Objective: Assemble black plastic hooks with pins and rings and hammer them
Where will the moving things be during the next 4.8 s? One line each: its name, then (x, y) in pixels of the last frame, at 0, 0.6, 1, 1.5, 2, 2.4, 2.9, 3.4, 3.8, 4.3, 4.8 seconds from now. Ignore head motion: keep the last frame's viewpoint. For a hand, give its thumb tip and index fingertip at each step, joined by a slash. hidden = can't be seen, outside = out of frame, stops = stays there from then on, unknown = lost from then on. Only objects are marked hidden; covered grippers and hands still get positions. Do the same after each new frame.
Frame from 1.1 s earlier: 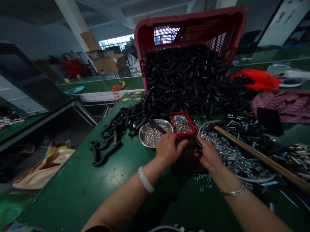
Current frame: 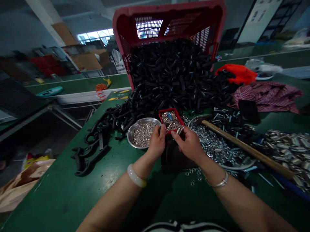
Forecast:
black plastic hook with metal fitting: (175, 140) (179, 144) (179, 145) (179, 149) (183, 154) (182, 148) stops
curved black plastic hook half: (164, 139) (167, 138) (169, 141) (172, 145) (175, 147) (174, 148) (171, 153) (168, 158) (168, 158) hidden hidden
left hand: (165, 125)/(167, 130) (172, 125)/(171, 128) (173, 130)/(173, 134) (175, 135)/(176, 144) (181, 137)/(179, 139) (190, 161)/(175, 135) (187, 164)/(176, 136) (169, 125)/(167, 123) (172, 125)/(170, 125) (178, 142)/(174, 142) (179, 144)/(176, 144)
right hand: (173, 133)/(171, 130) (177, 138)/(177, 135) (176, 139)/(176, 139) (173, 148)/(174, 147) (181, 138)/(180, 143) (184, 138)/(181, 142) (172, 125)/(171, 123) (173, 122)/(173, 123) (178, 124)/(177, 123) (188, 141)/(189, 141) (188, 140)/(188, 140)

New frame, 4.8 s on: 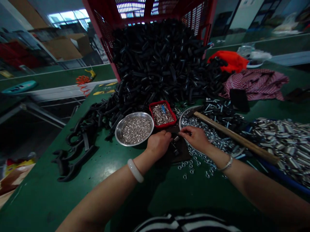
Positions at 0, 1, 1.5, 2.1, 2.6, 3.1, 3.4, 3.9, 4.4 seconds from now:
wooden-handled hammer: (222, 129) (222, 129) (222, 129) (226, 131) (220, 134) (206, 146) (228, 139) (234, 134) (234, 134)
left hand: (171, 138)/(168, 139) (176, 161)/(170, 133) (175, 162)/(170, 134) (175, 163)/(169, 134) (175, 162)/(166, 136) (175, 162)/(167, 136) (175, 161)/(168, 139) (171, 138)/(170, 143) (167, 144)/(163, 135)
right hand: (180, 133)/(180, 134) (180, 141)/(177, 138) (177, 146)/(170, 139) (215, 131)/(214, 123) (217, 142)/(216, 131) (219, 163)/(209, 145) (231, 147)/(228, 133) (182, 142)/(177, 137) (176, 135)/(176, 136)

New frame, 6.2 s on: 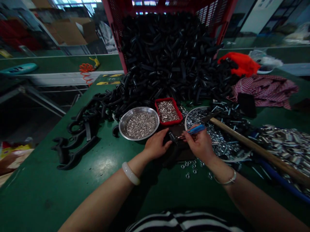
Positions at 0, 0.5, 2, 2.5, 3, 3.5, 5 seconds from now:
small blue-handled tool: (193, 131) (184, 132) (166, 105) stops
left hand: (170, 142)/(169, 129) (170, 141)/(169, 129) (144, 127)/(142, 126) (172, 138)/(171, 136) (171, 138)/(170, 137) (171, 138)/(170, 137) (168, 137)/(168, 133)
right hand: (184, 134)/(189, 130) (177, 133)/(184, 131) (148, 125)/(148, 124) (185, 132)/(183, 133) (186, 134)/(183, 134) (189, 138)/(185, 137) (178, 141)/(176, 140)

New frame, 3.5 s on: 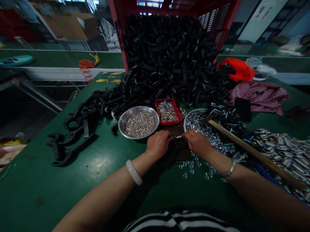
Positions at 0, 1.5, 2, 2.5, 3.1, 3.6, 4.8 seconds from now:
wooden-handled hammer: (237, 140) (237, 140) (237, 140) (237, 140) (240, 141) (238, 141) (217, 151)
left hand: (171, 137)/(170, 137) (168, 137)/(168, 132) (169, 139)/(170, 127) (174, 139)/(180, 128) (171, 144)/(177, 137) (179, 162)/(179, 143) (169, 158)/(177, 142)
right hand: (188, 138)/(184, 137) (177, 140)/(175, 140) (179, 143)/(176, 144) (182, 151)/(176, 142) (215, 141)/(213, 133) (239, 150)/(237, 143) (229, 164)/(221, 145)

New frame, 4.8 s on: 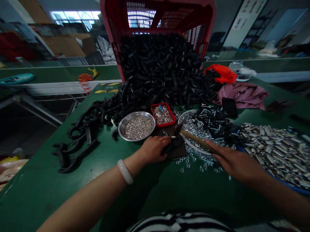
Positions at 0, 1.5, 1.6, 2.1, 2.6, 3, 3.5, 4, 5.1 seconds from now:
wooden-handled hammer: (206, 145) hidden (226, 130) (226, 132) stops
black plastic hook with metal fitting: (172, 143) (142, 157) (122, 158) (109, 159) stops
curved black plastic hook half: hidden (130, 164) (114, 166) (118, 162) (121, 159) stops
small metal eye bolt: hidden hidden hidden hidden hidden hidden (206, 128) (229, 142) (198, 138)
left hand: (166, 156)/(172, 141) (138, 168)/(133, 154) (124, 168)/(116, 157) (171, 131)/(170, 129) (189, 131)/(188, 129) (206, 144)/(204, 140) (206, 133)/(204, 130) (207, 139)/(204, 138) unknown

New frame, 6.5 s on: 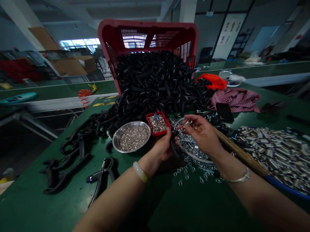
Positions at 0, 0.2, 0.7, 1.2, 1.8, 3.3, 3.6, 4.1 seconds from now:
black plastic hook piece: (173, 144) (173, 148) (173, 151) (172, 156) (167, 153) (170, 156) (170, 156) (170, 153)
small metal eye bolt: (185, 124) (183, 127) (179, 131) (175, 140) hidden hidden hidden hidden
left hand: (170, 127)/(177, 135) (168, 131)/(178, 140) (169, 136)/(177, 145) (174, 138)/(180, 152) (165, 139)/(170, 145) (173, 140)/(175, 144) (171, 138)/(174, 145) (167, 138)/(176, 149)
right hand: (185, 126)/(185, 117) (182, 129)/(182, 123) (179, 133)/(178, 127) (176, 141)/(174, 138) (186, 134)/(183, 133) unknown

